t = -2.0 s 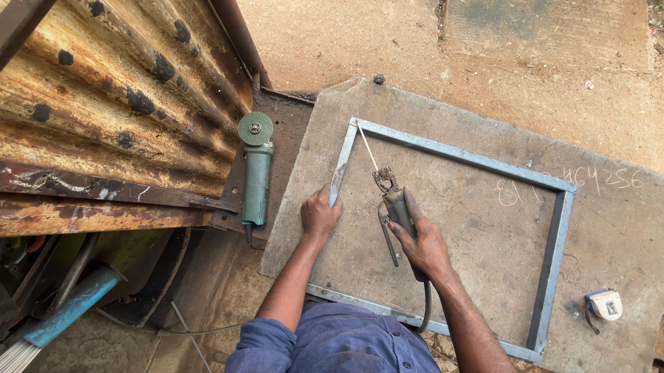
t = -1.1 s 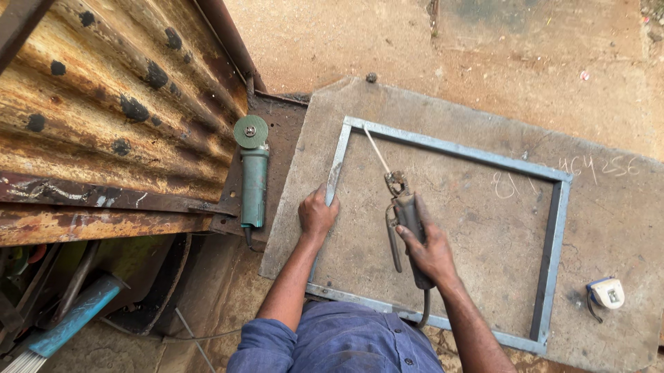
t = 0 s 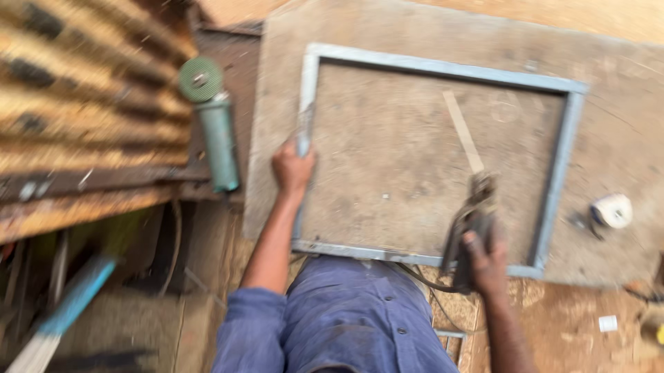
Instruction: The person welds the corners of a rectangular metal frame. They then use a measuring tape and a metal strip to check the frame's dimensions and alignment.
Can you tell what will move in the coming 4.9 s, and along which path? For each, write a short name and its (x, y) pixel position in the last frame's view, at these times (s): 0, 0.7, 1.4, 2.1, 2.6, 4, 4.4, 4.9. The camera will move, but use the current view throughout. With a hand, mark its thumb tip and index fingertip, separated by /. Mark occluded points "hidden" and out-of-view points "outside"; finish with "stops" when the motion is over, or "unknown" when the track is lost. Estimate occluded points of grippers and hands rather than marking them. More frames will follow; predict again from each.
welding electrode holder with rod: (474, 230) (510, 318) (564, 305) (552, 181) (454, 167) (391, 162) (391, 164) (385, 166)
rectangular metal frame: (434, 164) (445, 171) (445, 171) (447, 181) stops
left hand: (311, 145)/(301, 141) (327, 167)/(305, 145) (341, 210)/(327, 190) (324, 162)/(305, 150) (321, 158)/(311, 149) (323, 157)/(311, 143) stops
right hand: (467, 235)/(488, 212) (497, 335)/(521, 309) (545, 319)/(593, 299) (550, 209)/(566, 146) (436, 185)/(477, 132) (384, 183)/(404, 137) (385, 186)/(402, 139) (377, 187)/(393, 140)

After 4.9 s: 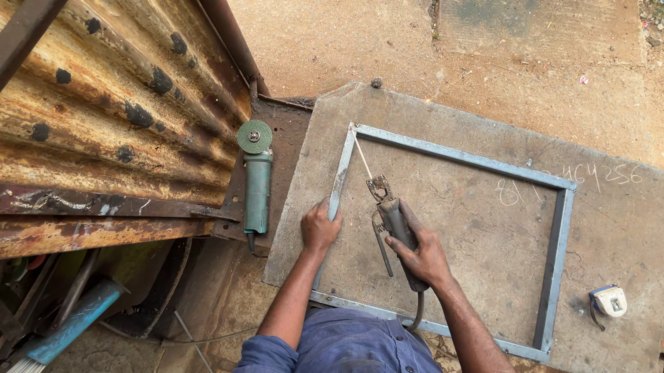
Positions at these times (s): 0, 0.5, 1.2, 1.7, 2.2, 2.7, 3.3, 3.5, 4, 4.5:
welding electrode holder with rod: (395, 224) (392, 225) (392, 224) (394, 222) (394, 220) (394, 220) (395, 222) (407, 223) (440, 265) (465, 324)
rectangular metal frame: (444, 240) (443, 240) (443, 240) (444, 240) (444, 240) (444, 240) (443, 241) (444, 237) (442, 229) (447, 226)
right hand: (388, 242)/(404, 202) (386, 243)/(401, 202) (384, 241)/(399, 200) (388, 241)/(402, 199) (387, 238)/(403, 199) (386, 238)/(402, 198) (387, 239)/(406, 199) (399, 242)/(421, 201) (431, 279)/(463, 244) (455, 332)/(470, 301)

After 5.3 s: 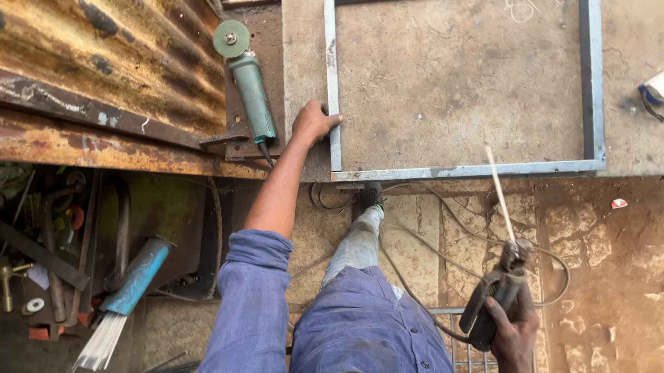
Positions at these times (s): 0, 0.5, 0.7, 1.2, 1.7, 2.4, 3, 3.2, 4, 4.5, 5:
welding electrode holder with rod: (500, 293) (478, 297) (469, 299) (415, 285) (398, 274) (399, 265) (402, 262) (402, 265) (499, 280) (536, 290) (647, 289)
left hand: (342, 118)/(327, 116) (342, 119)/(328, 108) (340, 118)/(324, 109) (340, 124)/(330, 77) (339, 123)/(320, 84) (340, 123)/(311, 81) (329, 115)/(310, 82) (327, 110)/(312, 80) (340, 121)/(303, 81) (269, 118)/(235, 83) (255, 125)/(225, 96)
right hand: (488, 301)/(507, 273) (466, 301)/(493, 270) (456, 304)/(485, 268) (415, 299)/(427, 260) (404, 291)/(410, 253) (405, 285)/(407, 243) (407, 281)/(412, 243) (407, 280)/(414, 240) (496, 270)/(519, 245) (549, 264)/(553, 249) (601, 284)/(632, 270)

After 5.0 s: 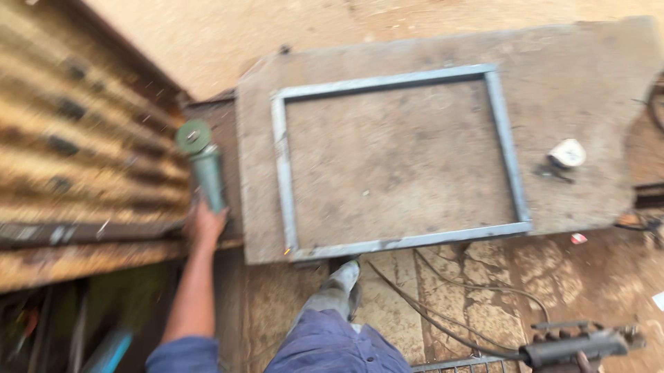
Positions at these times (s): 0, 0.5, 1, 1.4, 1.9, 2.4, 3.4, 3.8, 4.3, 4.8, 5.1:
welding electrode holder with rod: (576, 347) (644, 233) (570, 158) (585, 164) (601, 162) stops
rectangular metal frame: (394, 163) (394, 163) (394, 163) (394, 163) (400, 166) (431, 135) (420, 115) (410, 123) (393, 153) (407, 148) (407, 148)
left hand: (227, 210)/(198, 188) (229, 211)/(204, 196) (338, 271)/(333, 279) (361, 257)/(362, 261) (357, 250)/(358, 250) (368, 214)/(369, 203) (362, 171)/(352, 153) (368, 190)/(353, 174) (349, 241)/(354, 244) (341, 243)/(346, 248) (354, 245)/(358, 246)
right hand: (565, 332)/(591, 313) (629, 242)/outside (573, 176)/(595, 154) (559, 176)/(571, 166) (459, 238)/(451, 238) (513, 198)/(508, 172) (519, 173)/(514, 128) (515, 176)/(500, 147) (460, 232)/(453, 233) (455, 240)/(445, 243) (523, 170)/(521, 162)

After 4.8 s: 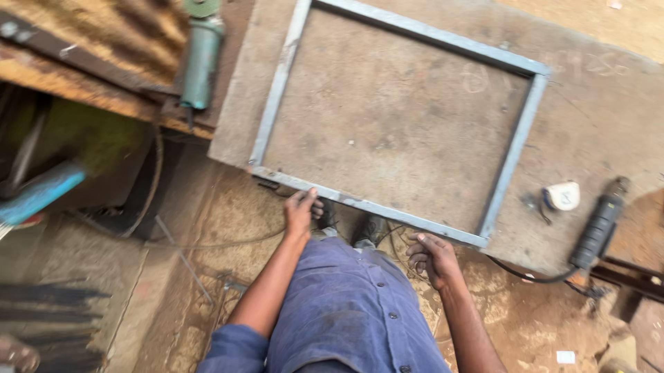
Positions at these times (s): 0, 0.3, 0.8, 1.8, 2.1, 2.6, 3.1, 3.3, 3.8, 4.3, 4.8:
white and blue tape measure: (561, 197) (561, 197) (523, 201) (439, 209) (463, 208) (542, 253) (500, 240) (508, 244) (543, 282) (541, 280) (539, 268)
left hand: (314, 190)/(316, 197) (325, 198)/(329, 200) (377, 222)/(375, 224) (438, 237)/(422, 206) (429, 199)/(438, 191) (335, 90)/(339, 79) (443, 165)/(441, 174) (434, 147)/(433, 156) (417, 122)/(417, 127) (409, 120)/(410, 124) (407, 114)/(404, 119)
right hand: (422, 237)/(412, 235) (526, 202)/(530, 193) (435, 165)/(438, 157) (428, 210)/(432, 194) (447, 215)/(459, 195) (505, 257)/(505, 229) (473, 241)/(484, 218) (483, 249)/(499, 224) (517, 287)/(526, 261) (517, 278)/(520, 259) (521, 269)/(517, 255)

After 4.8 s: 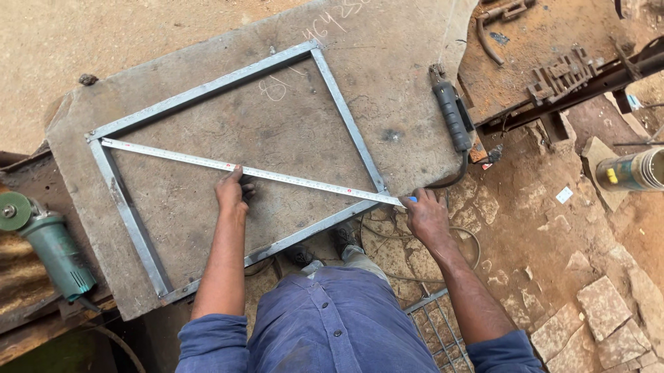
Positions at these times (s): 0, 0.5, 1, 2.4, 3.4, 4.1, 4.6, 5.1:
white and blue tape measure: (414, 202) (414, 197) (415, 199) (413, 128) (319, 61) (305, 67) (301, 65) (311, 69)
left hand: (238, 166)/(242, 170) (238, 165)/(242, 168) (238, 165)/(241, 168) (169, 205)/(178, 205) (199, 255)/(204, 251) (190, 267)/(194, 265) (187, 268)/(192, 266) (184, 268)/(190, 263)
right hand: (410, 209)/(401, 200) (410, 206)/(402, 197) (411, 204)/(402, 196) (415, 138)/(403, 130) (336, 69)/(313, 71) (309, 75)/(297, 78) (306, 73)/(292, 75) (312, 73)/(293, 73)

